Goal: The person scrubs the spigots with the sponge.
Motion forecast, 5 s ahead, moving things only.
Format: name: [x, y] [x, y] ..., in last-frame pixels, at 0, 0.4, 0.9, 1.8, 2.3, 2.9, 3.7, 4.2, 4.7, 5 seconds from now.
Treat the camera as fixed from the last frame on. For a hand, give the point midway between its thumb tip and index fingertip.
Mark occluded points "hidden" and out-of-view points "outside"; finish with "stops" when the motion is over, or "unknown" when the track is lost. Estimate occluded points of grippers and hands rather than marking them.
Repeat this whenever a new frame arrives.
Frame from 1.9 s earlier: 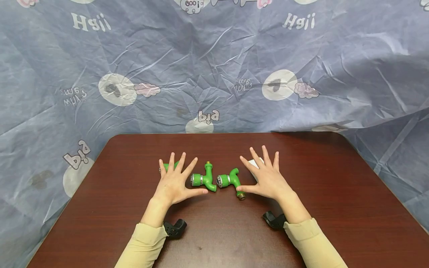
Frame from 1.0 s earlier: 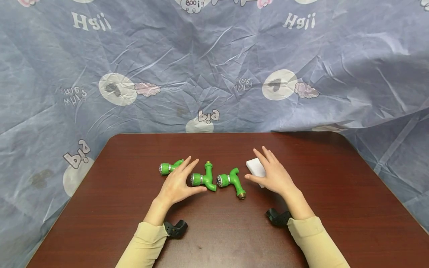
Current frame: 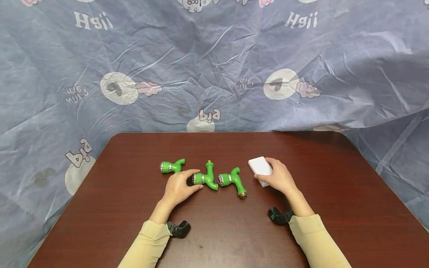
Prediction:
green spigot: [208, 179] [207, 177] [211, 172] [226, 176] [227, 176] [226, 177] [226, 174] [225, 174] [225, 176] [224, 170]
white rectangular sponge: [261, 170] [262, 165] [257, 160] [232, 173] [231, 174] [238, 166] [241, 159] [241, 161] [233, 168] [249, 158]
left hand: [206, 179] [206, 178] [208, 173] [221, 178] [221, 178] [223, 177] [222, 176] [221, 176] stops
right hand: [266, 167] [268, 161] [263, 158] [236, 175] [234, 176] [244, 167] [247, 163] [247, 165] [241, 172] [254, 162]

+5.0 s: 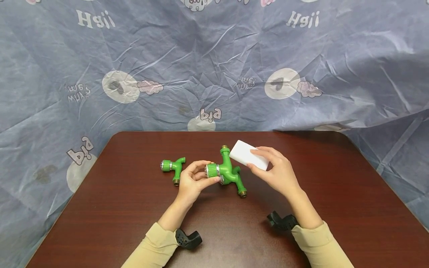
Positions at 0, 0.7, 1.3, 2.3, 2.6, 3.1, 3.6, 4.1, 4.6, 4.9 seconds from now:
green spigot: [225, 169] [221, 166] [221, 175] [222, 172] [217, 170] [214, 169] [214, 168] [217, 166] stops
white rectangular sponge: [249, 156] [244, 160] [234, 166] [241, 157] [237, 162] [237, 166] [238, 164] [240, 161] stops
left hand: [219, 172] [219, 172] [224, 178] [226, 179] [223, 176] [223, 174] [222, 173] [220, 171] [218, 170] [216, 168]
right hand: [255, 160] [250, 164] [241, 171] [248, 163] [244, 168] [244, 171] [245, 171] [248, 166] stops

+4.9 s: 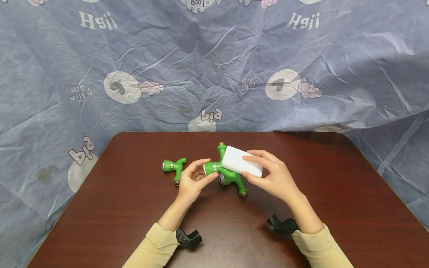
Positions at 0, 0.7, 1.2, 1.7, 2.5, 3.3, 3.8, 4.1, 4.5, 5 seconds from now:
green spigot: [220, 166] [222, 170] [222, 174] [223, 176] [221, 176] [216, 175] [216, 176] [217, 175] [216, 175] [213, 174]
right hand: [249, 166] [249, 166] [243, 168] [242, 169] [244, 167] [243, 169] [242, 169] [243, 169] [241, 173] [246, 169]

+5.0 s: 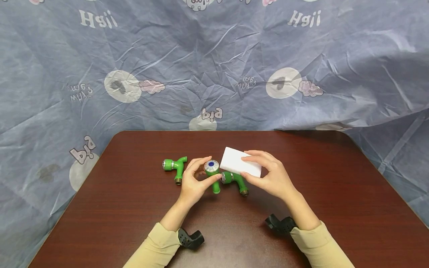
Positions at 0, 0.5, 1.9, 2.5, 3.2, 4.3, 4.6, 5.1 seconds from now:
green spigot: [214, 173] [216, 175] [215, 169] [215, 167] [218, 170] [226, 169] [227, 168] [226, 172]
white rectangular sponge: [241, 163] [237, 167] [238, 163] [237, 164] [237, 163] [241, 160] [244, 158] [232, 169]
left hand: [221, 167] [221, 171] [216, 168] [218, 169] [219, 170] [220, 170] [219, 172] [222, 176]
right hand: [247, 168] [243, 172] [246, 167] [243, 169] [243, 169] [248, 166] [250, 164] [239, 175]

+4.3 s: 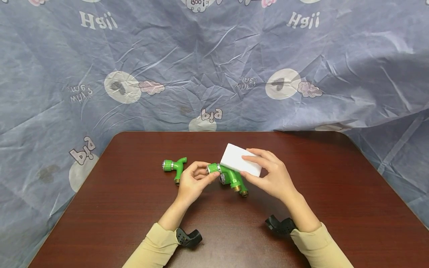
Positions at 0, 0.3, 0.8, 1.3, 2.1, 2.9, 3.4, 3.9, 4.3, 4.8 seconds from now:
green spigot: [225, 170] [226, 168] [226, 173] [227, 172] [217, 159] [217, 159] [220, 161] [216, 159] stops
white rectangular sponge: [241, 161] [244, 159] [232, 169] [239, 163] [243, 162] [242, 164] [242, 160] [250, 171] [243, 164] [250, 168]
left hand: [219, 171] [219, 172] [222, 177] [219, 174] [212, 168] [211, 166] [213, 168] [209, 164] [211, 165] [208, 162]
right hand: [248, 166] [249, 165] [238, 175] [246, 168] [250, 166] [249, 168] [249, 165] [255, 173] [251, 170] [256, 172]

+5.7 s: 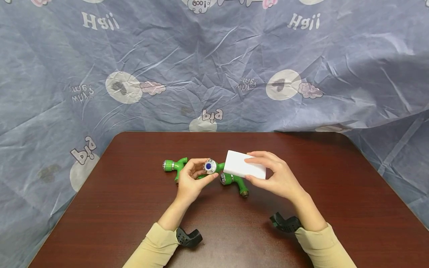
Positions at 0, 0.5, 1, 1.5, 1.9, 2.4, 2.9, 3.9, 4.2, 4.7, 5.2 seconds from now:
green spigot: [212, 169] [212, 171] [213, 175] [214, 175] [213, 175] [215, 172] [212, 173] [220, 175] [220, 174] [221, 172] [217, 168]
white rectangular sponge: [245, 165] [239, 169] [233, 170] [235, 169] [232, 169] [240, 165] [238, 169] [236, 163] stops
left hand: [217, 168] [219, 170] [223, 173] [223, 173] [222, 173] [220, 172] [220, 170] [222, 174] [221, 173] stops
right hand: [252, 171] [246, 175] [239, 176] [241, 173] [239, 174] [247, 170] [244, 173] [242, 168] [243, 167] [247, 165] [244, 168]

